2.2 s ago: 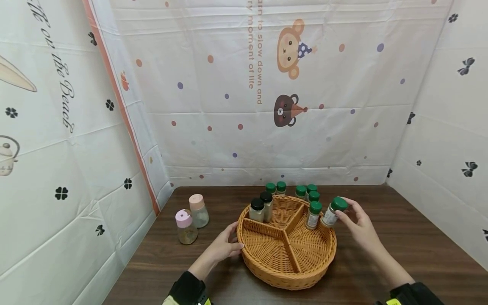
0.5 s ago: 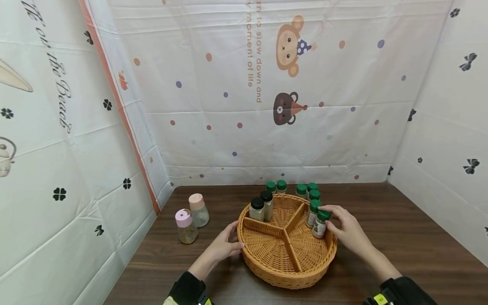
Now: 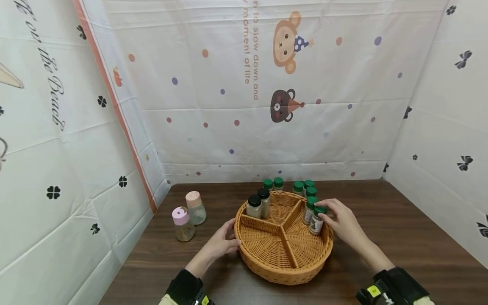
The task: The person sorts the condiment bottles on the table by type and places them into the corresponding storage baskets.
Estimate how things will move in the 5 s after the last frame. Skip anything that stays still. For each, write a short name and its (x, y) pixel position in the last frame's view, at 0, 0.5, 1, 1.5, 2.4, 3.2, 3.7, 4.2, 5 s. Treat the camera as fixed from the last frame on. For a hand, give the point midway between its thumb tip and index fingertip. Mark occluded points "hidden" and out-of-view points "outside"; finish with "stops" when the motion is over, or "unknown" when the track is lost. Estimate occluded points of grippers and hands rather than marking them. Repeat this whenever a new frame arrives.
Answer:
right hand: (321, 213) (321, 214) (321, 214) (324, 213) (330, 209) (330, 195) (323, 190) (316, 192) (322, 193)

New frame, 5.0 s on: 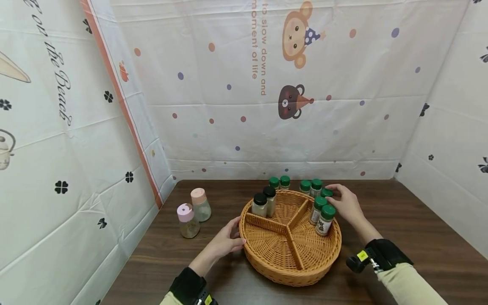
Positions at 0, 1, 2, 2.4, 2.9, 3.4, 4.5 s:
green-capped spice bottle: (326, 196) (342, 205) (349, 213) (348, 214) (340, 220) (332, 224) (329, 232)
right hand: (330, 194) (348, 197) (355, 204) (354, 205) (346, 211) (338, 214) (333, 226)

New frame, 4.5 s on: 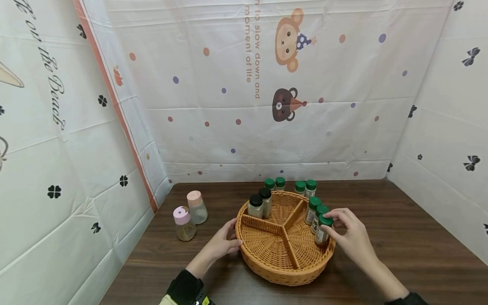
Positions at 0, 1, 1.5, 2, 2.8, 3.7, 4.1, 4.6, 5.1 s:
right hand: (327, 224) (326, 227) (326, 226) (328, 225) (336, 205) (330, 188) (325, 188) (318, 186) (317, 190)

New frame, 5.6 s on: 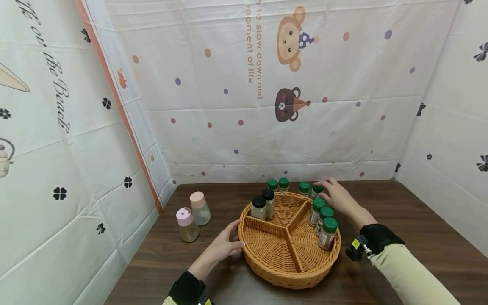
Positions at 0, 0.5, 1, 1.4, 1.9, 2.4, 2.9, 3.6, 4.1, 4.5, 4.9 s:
green-capped spice bottle: (316, 191) (319, 192) (325, 194) (332, 198) (339, 202) (346, 208) (354, 214) (347, 232) (333, 235) (329, 235) (327, 240)
right hand: (320, 191) (323, 192) (329, 192) (336, 194) (345, 193) (351, 199) (361, 204) (354, 220) (341, 225) (336, 226) (332, 233)

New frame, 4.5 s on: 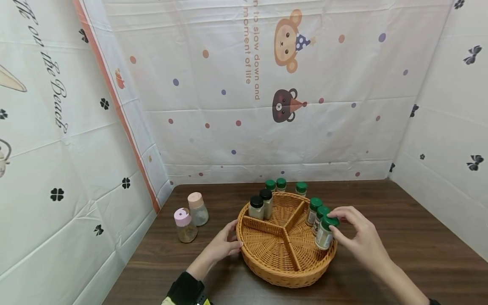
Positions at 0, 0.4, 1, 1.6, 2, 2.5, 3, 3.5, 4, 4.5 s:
green-capped spice bottle: (326, 233) (324, 238) (322, 243) stops
right hand: (333, 224) (329, 231) (327, 238) (327, 240) (328, 240) (327, 241) (328, 239) (329, 234) (329, 219) (328, 205)

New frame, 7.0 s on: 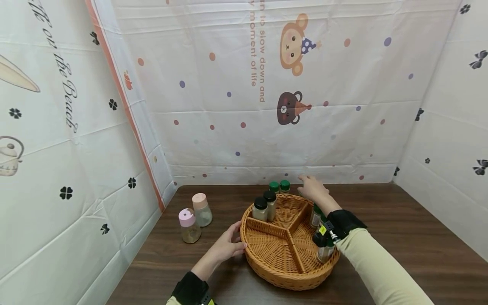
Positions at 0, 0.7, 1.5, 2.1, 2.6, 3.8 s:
green-capped spice bottle: (304, 190) (304, 190) (305, 189) (305, 185) (306, 191) (306, 214)
right hand: (302, 183) (307, 193) (307, 183) (310, 179) (311, 184) (308, 205)

